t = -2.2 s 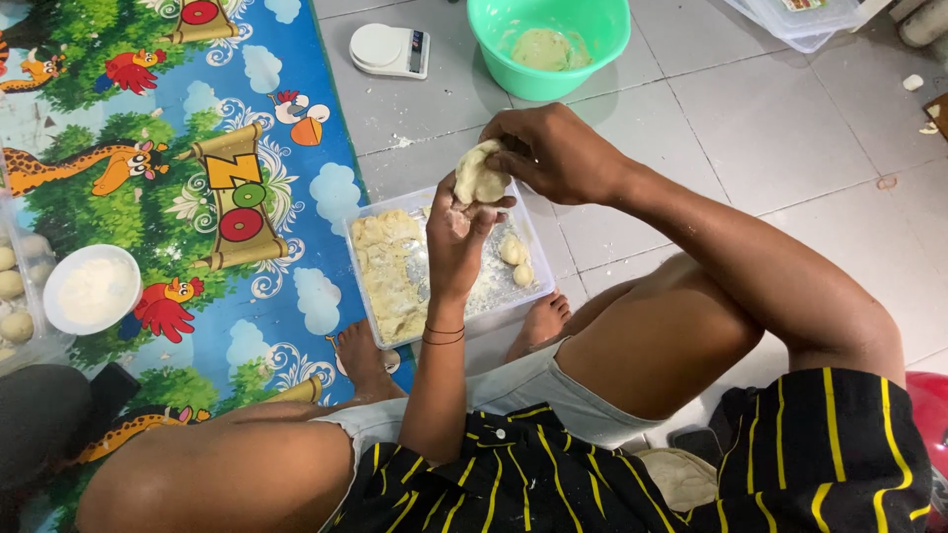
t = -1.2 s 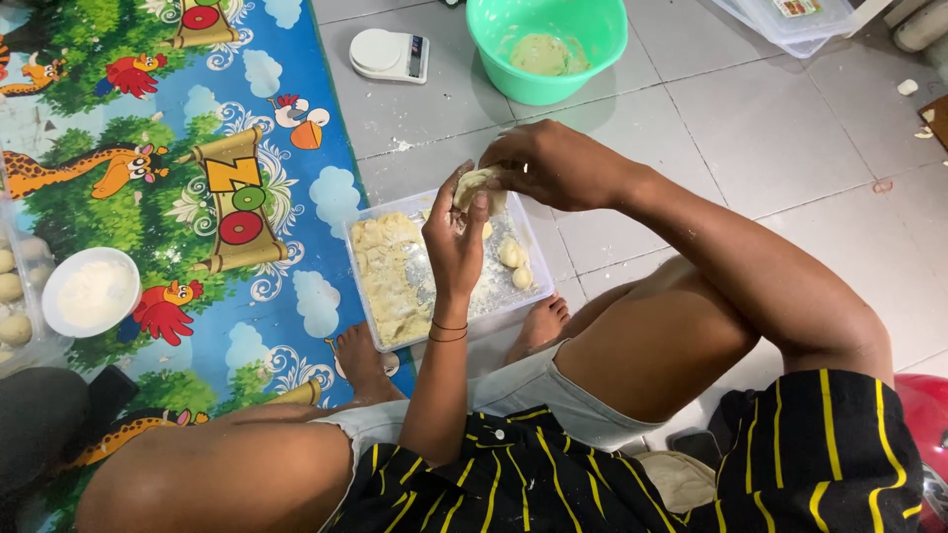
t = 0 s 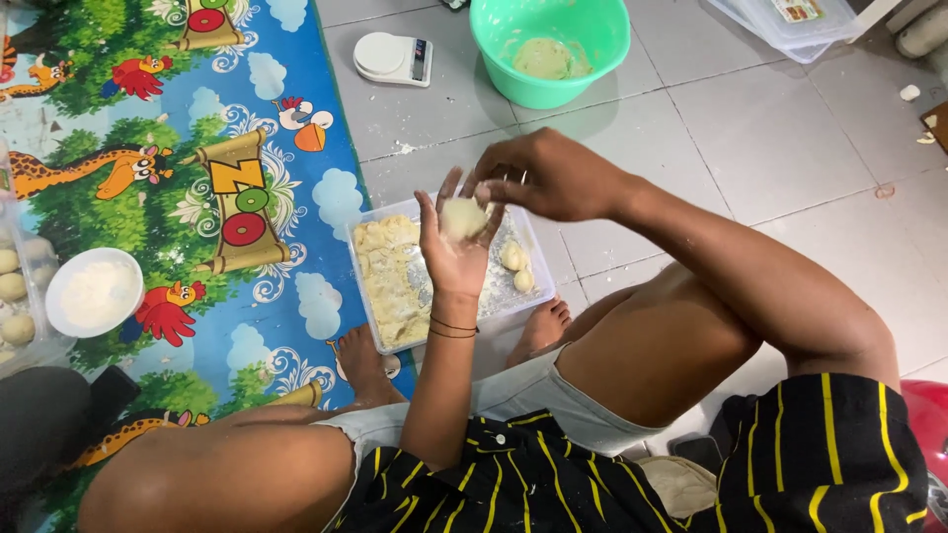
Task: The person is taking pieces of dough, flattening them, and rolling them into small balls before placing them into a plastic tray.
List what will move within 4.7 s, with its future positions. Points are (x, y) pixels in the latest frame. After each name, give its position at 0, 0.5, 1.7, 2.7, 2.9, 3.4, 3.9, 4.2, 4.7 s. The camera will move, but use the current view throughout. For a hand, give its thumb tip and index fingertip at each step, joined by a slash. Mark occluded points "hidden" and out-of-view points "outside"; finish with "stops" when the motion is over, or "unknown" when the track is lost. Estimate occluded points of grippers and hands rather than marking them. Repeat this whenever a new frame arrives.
pale piece of dough: (462, 218) (438, 245) (556, 110) (524, 101) (545, 100) (568, 120) (535, 143) (472, 204) (444, 240)
left hand: (413, 195)/(453, 173) (405, 203)/(427, 245) (442, 197)/(457, 177) (433, 196)/(451, 187) (433, 197)/(451, 190) (432, 197)/(451, 189) (441, 200)/(461, 179) (409, 198)/(455, 169) (401, 193)/(435, 230)
right hand: (486, 196)/(480, 182) (491, 202)/(489, 187) (563, 48)/(530, 122) (541, 108)/(513, 51) (548, 115)/(538, 91) (533, 118)/(531, 80) (586, 100)/(495, 108) (487, 211)/(458, 164) (493, 208)/(465, 167)

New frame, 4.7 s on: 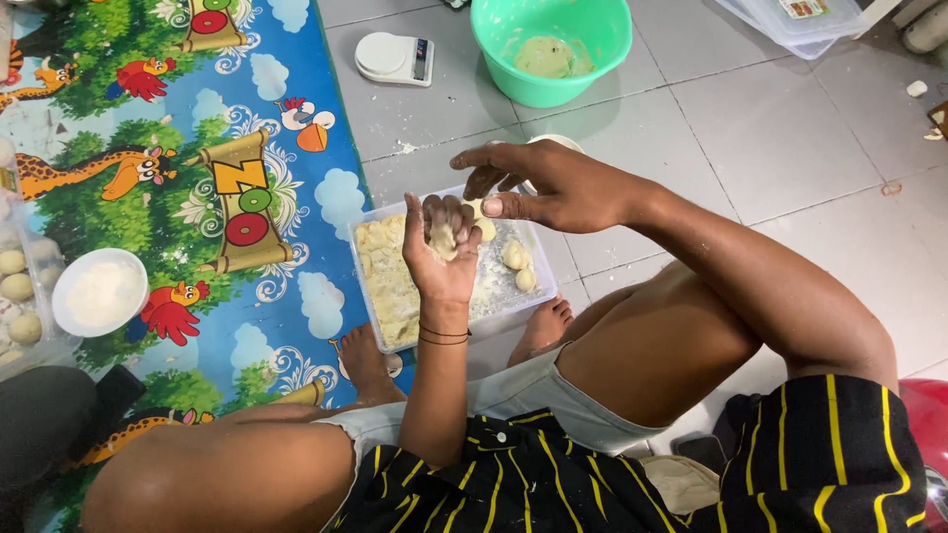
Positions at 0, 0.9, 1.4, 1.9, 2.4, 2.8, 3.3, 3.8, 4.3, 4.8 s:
pale piece of dough: (443, 240) (509, 136) (560, 123) (468, 202) (434, 230) (481, 172) (460, 217) (443, 253) hidden hidden
left hand: (400, 193)/(434, 230) (409, 204)/(463, 156) (441, 198)/(450, 186) (396, 197)/(440, 162) (405, 202)/(431, 234) (396, 214)/(479, 174) (424, 197)/(486, 169) (397, 206)/(429, 248) (391, 205)/(466, 159) (455, 202)/(484, 184)
right hand: (490, 208)/(462, 166) (492, 156)/(479, 111) (515, 117)/(542, 157) (476, 240)/(463, 184) (483, 228)/(461, 180) (482, 193)/(454, 156) (483, 219)/(480, 191) (470, 245)/(466, 210) (481, 176)/(461, 144) (513, 130)/(537, 191)

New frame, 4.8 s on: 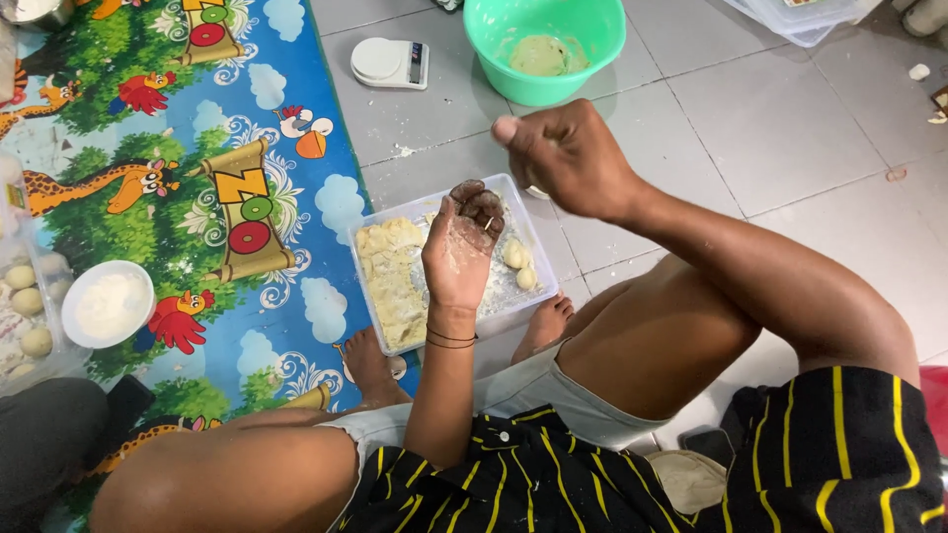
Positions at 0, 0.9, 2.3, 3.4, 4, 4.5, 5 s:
pale piece of dough: hidden (453, 212) (447, 249) hidden hidden (456, 255) (474, 176)
left hand: (447, 204)/(476, 184) (368, 221)/(436, 195) (398, 201)/(431, 233) (442, 200)/(468, 189) (448, 194)/(471, 193) (408, 201)/(441, 239) (395, 212)/(451, 165)
right hand: (500, 130)/(527, 190) (456, 242)/(430, 188) (466, 229)/(469, 193) (468, 204)/(479, 190) (467, 241)/(465, 202) (469, 242)/(466, 206) (480, 194)/(453, 160)

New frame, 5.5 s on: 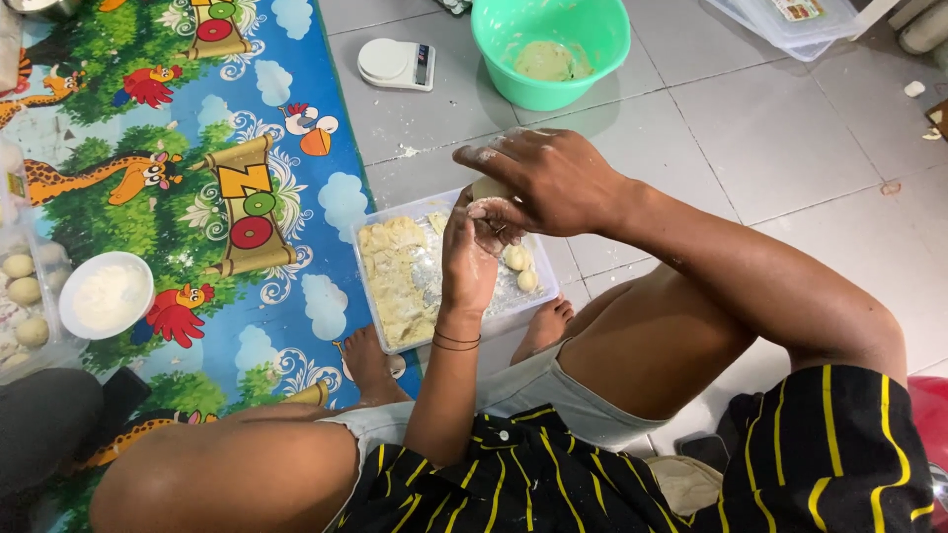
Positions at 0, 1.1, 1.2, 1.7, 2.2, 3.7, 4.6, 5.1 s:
pale piece of dough: (492, 191) (451, 218) (442, 218) (448, 241) (480, 281) (480, 263) (492, 198) (506, 180)
left hand: (454, 215)/(488, 186) (431, 206)/(458, 209) (423, 209)/(459, 183) (425, 242)/(471, 163) (440, 241)/(480, 168) (491, 247)/(520, 178) (501, 213)/(495, 202) (505, 218)/(495, 214)
right hand: (480, 209)/(462, 153) (477, 212)/(482, 175) (478, 214)/(485, 177) (473, 219)/(472, 184) (491, 273)/(480, 244) (483, 276)/(497, 283) (492, 197)/(493, 176) (507, 163)/(505, 145)

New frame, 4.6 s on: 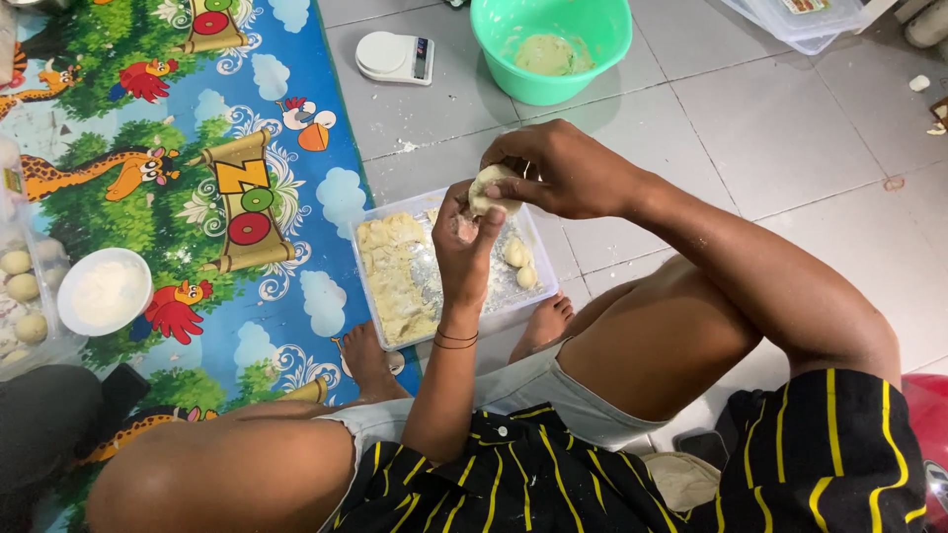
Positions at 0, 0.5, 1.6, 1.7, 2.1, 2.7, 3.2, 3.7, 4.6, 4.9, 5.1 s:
pale piece of dough: (493, 191) (508, 172) (490, 178) (490, 179) (485, 184) (493, 172) (496, 172) (499, 176) (503, 199) (503, 180) (493, 151)
left hand: (503, 207)/(497, 196) (506, 212)/(496, 208) (490, 214)/(479, 192) (483, 213)/(478, 188) (481, 211)/(477, 192) (496, 216)/(482, 179) (500, 215)/(487, 181) (502, 202)/(493, 176) (508, 200)/(519, 214) (488, 209)/(485, 178) (454, 206)/(482, 161)
right hand: (494, 190)/(494, 168) (509, 156)/(507, 137) (508, 173)/(494, 138) (509, 173)/(493, 137) (509, 184)/(488, 148) (507, 164)/(495, 133) (512, 163)/(498, 133) (509, 167)/(494, 149) (510, 192)/(505, 171) (516, 166)/(513, 150) (516, 174)/(509, 139)

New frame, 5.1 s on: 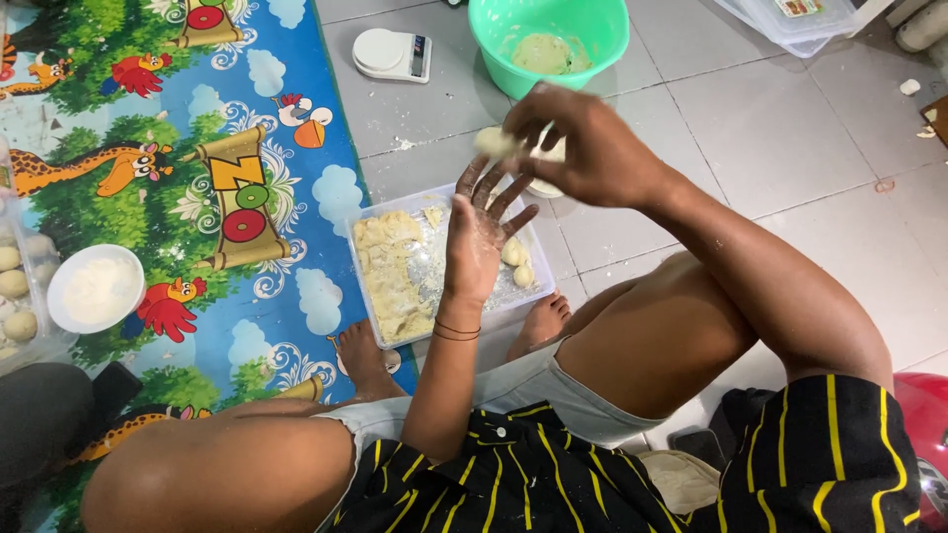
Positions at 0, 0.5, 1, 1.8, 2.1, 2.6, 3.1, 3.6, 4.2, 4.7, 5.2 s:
pale piece of dough: (498, 145) (470, 187) (496, 198) (507, 142) (480, 205) (469, 223) (514, 171) (507, 175) (495, 199) (483, 188) (496, 181)
left hand: (458, 201)/(485, 156) (463, 190)/(479, 185) (501, 193)/(494, 165) (465, 187)/(482, 152) (459, 186)/(479, 165) (434, 188)/(462, 225) (496, 204)/(495, 156) (513, 204)/(510, 194) (457, 191)/(501, 198) (490, 198)/(474, 191) (464, 201)/(471, 152)
right hand: (520, 169)/(514, 133) (508, 179)/(514, 161) (511, 205)/(501, 169) (522, 153)/(510, 122) (517, 158)/(512, 134) (508, 190)/(501, 169) (512, 177)/(505, 145) (507, 193)/(497, 167) (510, 201)/(481, 176) (505, 185)/(497, 170) (520, 181)/(494, 160)

